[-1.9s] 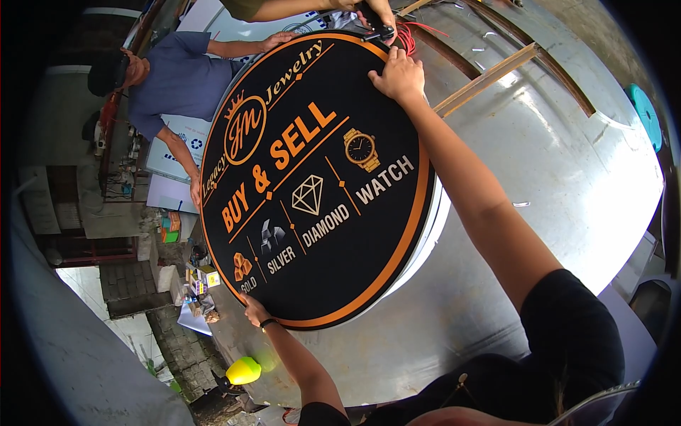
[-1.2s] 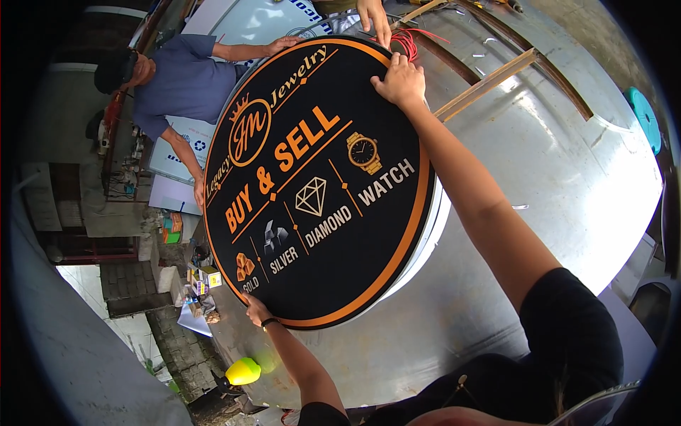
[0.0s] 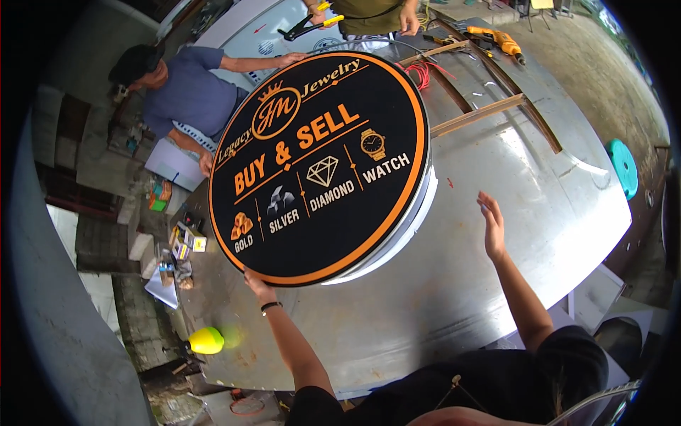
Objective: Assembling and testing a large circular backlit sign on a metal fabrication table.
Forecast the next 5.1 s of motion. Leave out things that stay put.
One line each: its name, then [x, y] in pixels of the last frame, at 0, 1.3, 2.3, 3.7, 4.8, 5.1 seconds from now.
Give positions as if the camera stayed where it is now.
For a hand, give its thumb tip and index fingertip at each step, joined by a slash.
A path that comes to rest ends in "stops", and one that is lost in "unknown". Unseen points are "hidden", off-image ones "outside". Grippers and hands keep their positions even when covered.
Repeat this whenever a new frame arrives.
left hand: [250, 261]/[252, 261] [311, 256]/[303, 278] [306, 258]/[296, 282] unknown
right hand: [490, 206]/[487, 194] [560, 267]/[558, 256] [541, 249]/[558, 241] unknown

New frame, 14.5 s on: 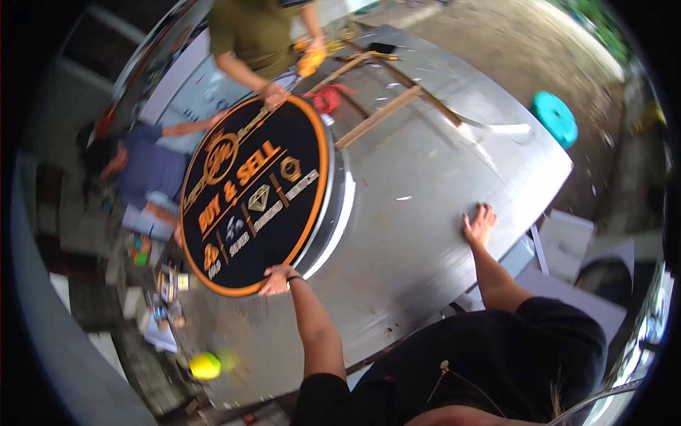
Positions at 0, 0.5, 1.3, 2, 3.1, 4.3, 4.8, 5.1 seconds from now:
round black and orange jewelry sign: [255, 194] [282, 182] [284, 176] [285, 170] [285, 170] [255, 191] [262, 194] [257, 199]
left hand: [266, 273]/[262, 296] [308, 229]/[285, 232] [451, 206]/[441, 183] [486, 235]/[483, 206] [529, 188]/[514, 168] [260, 297]/[263, 305] [232, 293]/[240, 299] [222, 295]/[235, 308]
right hand: [466, 216]/[481, 205] [525, 277]/[537, 273] [548, 376]/[552, 385] [556, 380]/[554, 396] [583, 204]/[584, 200] [429, 111]/[439, 108] [423, 132]/[428, 112] [401, 158]/[412, 140]

